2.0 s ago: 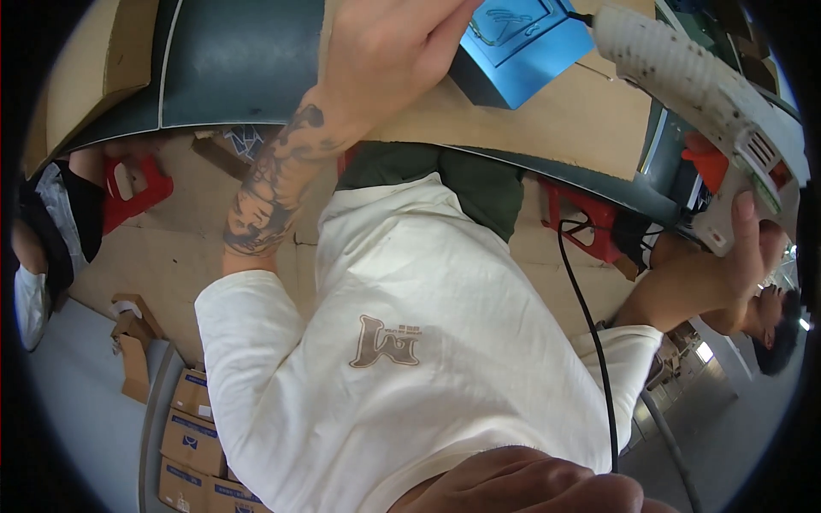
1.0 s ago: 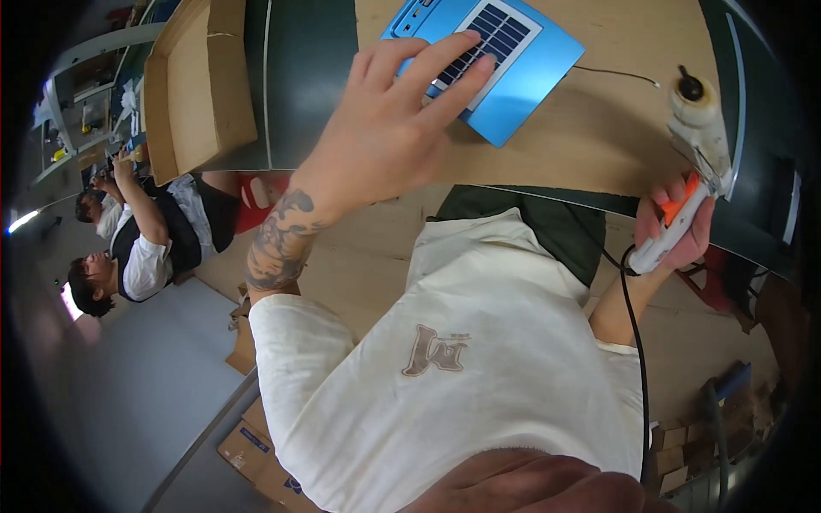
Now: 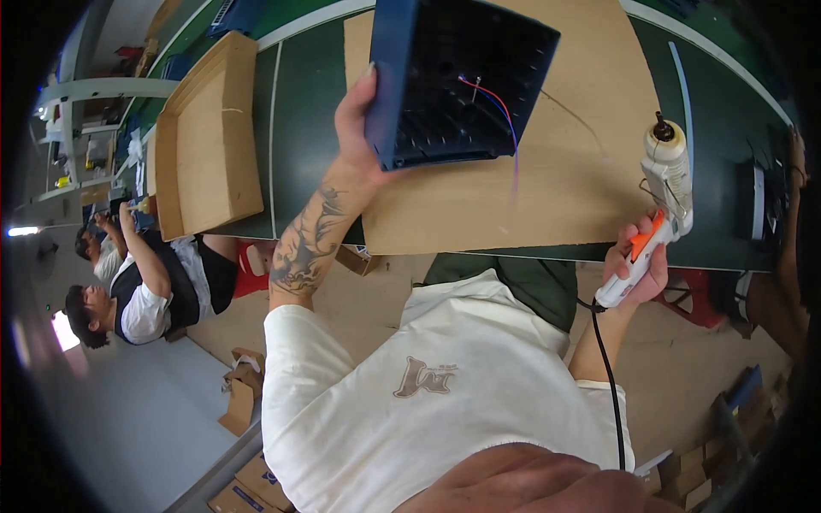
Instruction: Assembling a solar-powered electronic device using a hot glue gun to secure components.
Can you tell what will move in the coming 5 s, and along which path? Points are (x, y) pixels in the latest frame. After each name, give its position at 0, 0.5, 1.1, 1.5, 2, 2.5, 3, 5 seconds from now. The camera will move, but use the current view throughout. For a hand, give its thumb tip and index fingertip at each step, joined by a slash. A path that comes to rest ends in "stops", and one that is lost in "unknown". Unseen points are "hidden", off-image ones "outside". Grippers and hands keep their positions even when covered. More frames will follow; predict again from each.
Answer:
white hot glue gun: (665, 199) (674, 200) (670, 221) (683, 309) (718, 306) (751, 187) (659, 47) (654, 175)
blue plastic device housing: (455, 83) (460, 87) (407, 91) (413, 70) stops
translucent glue stick: (684, 96) (684, 96) (684, 96) (684, 96) (768, 194) (730, 228) (465, 194) hidden
left hand: (371, 75)/(432, 59) (380, 75)/(445, 67) (337, 85)/(344, 78) (674, 179)/(696, 185) (760, 184)/(787, 223) (694, 240)/(738, 269) (639, 124)/(622, 92) (356, 166)/(362, 132)
right hand: (663, 251)/(655, 204) (676, 238)/(661, 196) (652, 240)/(651, 202) (665, 314)/(681, 289) (700, 298)/(719, 283) (711, 197)/(773, 208) (669, 107)/(699, 64) (687, 244)/(662, 186)

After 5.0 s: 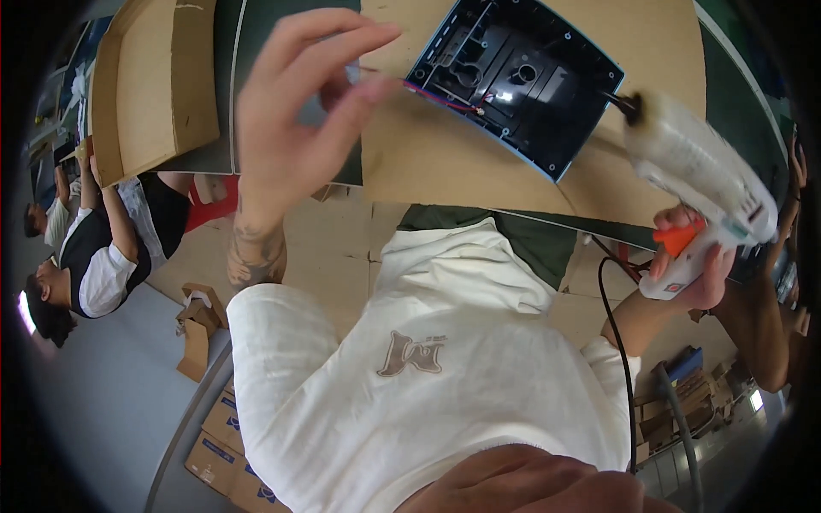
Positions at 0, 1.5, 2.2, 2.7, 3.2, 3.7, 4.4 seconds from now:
white hot glue gun: (706, 180) (672, 127) (655, 144) (676, 141) (657, 131) (719, 103) (699, 177)
blue plastic device housing: (520, 83) (520, 83) (520, 83) (520, 83) (520, 83) (523, 73) (609, 5)
left hand: (371, 79)/(393, 29) (461, 88)/(473, 72) (446, 106)/(457, 88) (458, 99)/(470, 80) (446, 110)/(443, 67) (442, 80)/(442, 66) (473, 13)/outside
right hand: (720, 257)/(708, 191) (680, 192)/(691, 159) (657, 209)/(675, 162) (669, 206)/(685, 162) (660, 198)/(673, 136) (734, 183)/(712, 124) (684, 200)/(686, 165)

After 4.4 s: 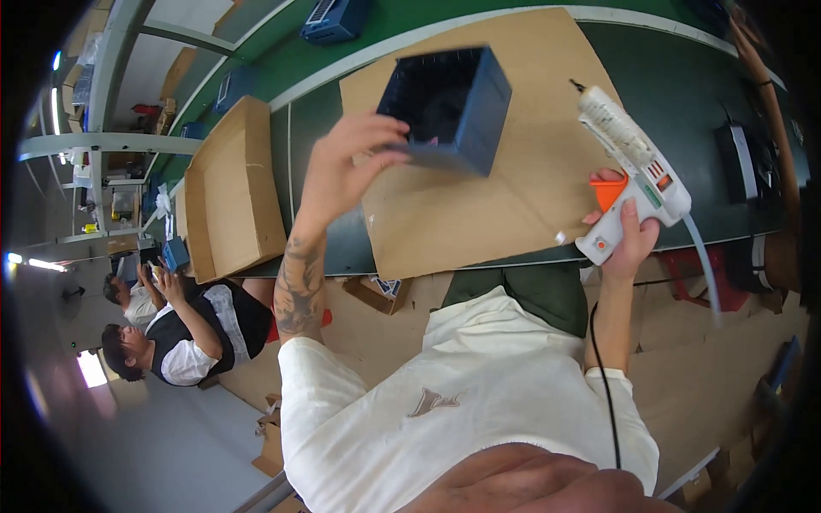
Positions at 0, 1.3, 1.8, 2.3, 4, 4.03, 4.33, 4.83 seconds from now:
white hot glue gun: (638, 167) (657, 173) (651, 171) (652, 166) (647, 160) (647, 161) (647, 159) (655, 157)
blue plastic device housing: (446, 109) outside outside hidden hidden hidden hidden hidden
blue plastic device housing: (336, 18) (332, 19) (396, 53) (411, 194) (424, 198) stops
translucent glue stick: (703, 263) (698, 254) (700, 262) (705, 265) (703, 255) (703, 255) (701, 252) (704, 243)
small white-edged solar panel: (321, 10) (315, 10) (378, 22) (416, 168) (418, 169) (417, 172) (405, 171) (378, 177)
left hand: (396, 156)/(400, 135) (367, 11)/outside (380, 90)/(371, 2) (362, 211)/(417, 148) (422, 192)/(414, 144) (421, 195)/(417, 146) (399, 201)/(425, 158) (377, 189)/(371, 177)
right hand: (630, 197)/(625, 166) (653, 210)/(647, 182) (646, 198)/(639, 171) (645, 188)/(640, 162) (649, 189)/(643, 158) (649, 189)/(643, 158) (650, 190)/(643, 158) (655, 196)/(651, 160)

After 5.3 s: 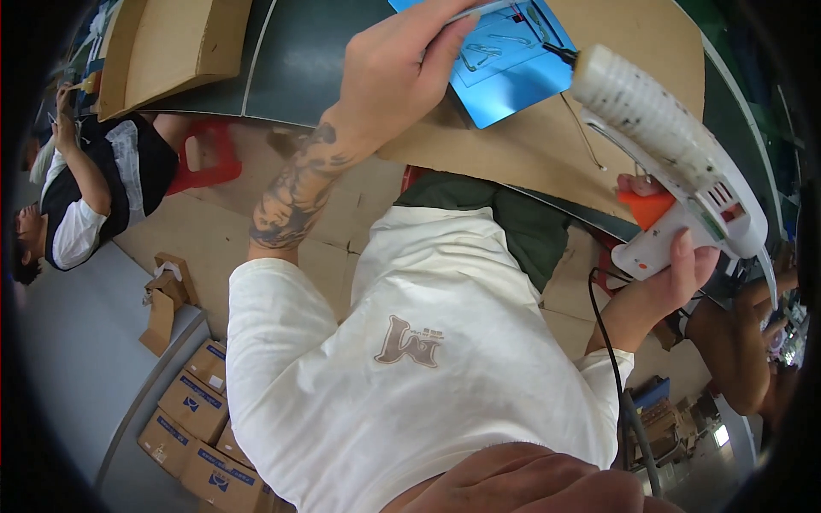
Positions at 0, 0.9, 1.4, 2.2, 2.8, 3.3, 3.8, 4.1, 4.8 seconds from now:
white hot glue gun: (680, 167) (671, 105) (679, 102) (664, 111) (691, 127) (706, 121) (701, 91) (698, 95) (712, 184)
translucent glue stick: (770, 280) hidden hidden hidden hidden hidden hidden hidden (748, 238)
small white-edged solar panel: (485, 9) hidden hidden hidden hidden hidden hidden hidden (538, 32)
left hand: (480, 21)/outside (486, 22)/outside (490, 17)/outside (493, 28)/outside (493, 31)/outside (495, 33)/(508, 2) (494, 33)/outside (494, 31)/outside (473, 58)/(517, 36)
right hand: (686, 240)/(687, 167) (666, 151)/(672, 114) (672, 154)/(677, 115) (656, 170)/(671, 118) (701, 191)/(705, 151) (720, 193)/(730, 159) (723, 200)/(733, 139) (715, 218)/(726, 153) (714, 237)/(701, 189)

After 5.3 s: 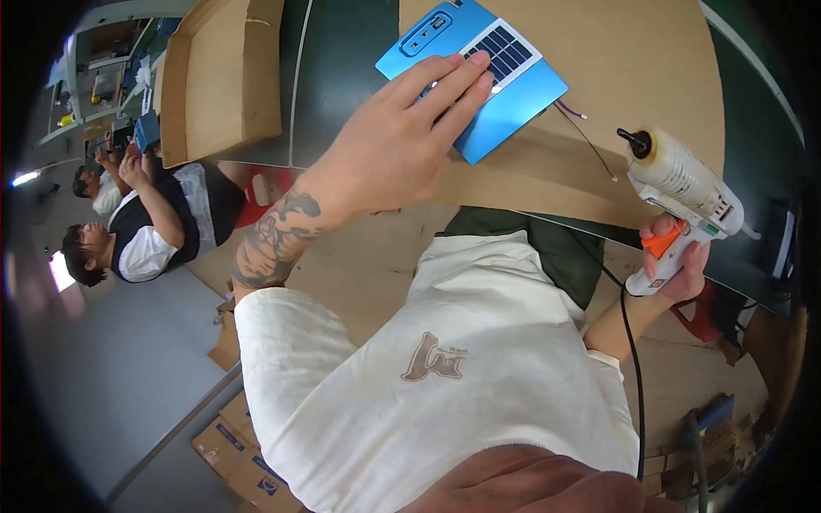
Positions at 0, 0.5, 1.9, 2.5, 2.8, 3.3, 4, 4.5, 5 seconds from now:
white hot glue gun: (686, 199) (674, 206) (728, 234) (670, 142) (672, 137) (669, 134) (668, 133) (663, 147) (708, 176)
blue plastic device housing: (481, 80) (481, 80) (543, 33) (517, 60) (509, 67) (502, 74) (497, 82) (504, 86) (524, 47)
translucent glue stick: (750, 232) (746, 235) hidden (773, 280) (765, 277) (763, 274) (756, 273) (748, 323) (758, 257)
small white-edged solar panel: (498, 56) (475, 75) hidden hidden hidden hidden hidden hidden hidden
left hand: (431, 135)/(491, 86) (410, 144)/(467, 95) outside (453, 1)/(508, 11) outside/(511, 9) outside outside outside/(512, 12) outside/(502, 8)
right hand: (699, 250)/(686, 196) (687, 253)/(666, 210) (723, 302)/(718, 237) (659, 184)/(664, 143) (655, 182)/(663, 140) (648, 177)/(658, 140) (647, 171)/(654, 140) (632, 172)/(655, 134) (714, 225)/(699, 176)

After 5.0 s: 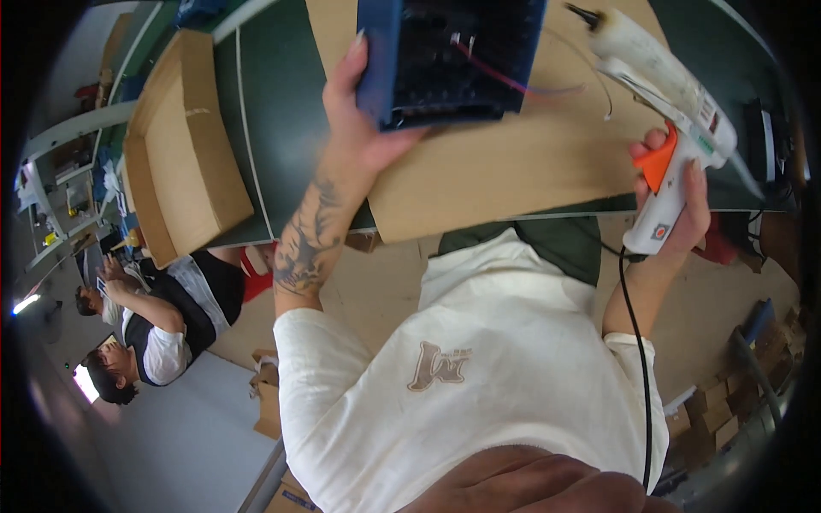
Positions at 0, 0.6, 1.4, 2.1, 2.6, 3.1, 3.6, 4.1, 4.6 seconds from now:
white hot glue gun: (673, 115) (683, 126) (681, 122) (687, 111) (688, 115) (684, 110) (684, 111) (630, 122) (609, 104)
blue plastic device housing: hidden outside outside (426, 126) stops
translucent glue stick: (748, 177) (727, 208) (725, 206) (721, 206) (722, 216) (721, 208) (755, 187) (781, 199) (797, 181)
small white-edged solar panel: hidden outside outside (419, 118) (419, 107) (397, 101) (381, 84) (384, 121) hidden
right hand: (695, 162)/(664, 118) (683, 167)/(673, 137) (680, 156)/(671, 126) (686, 140)/(675, 109) (689, 140)/(677, 108) (688, 141)/(679, 107) (693, 173)/(674, 115) (646, 185)/(633, 112) (627, 163)/(619, 91)

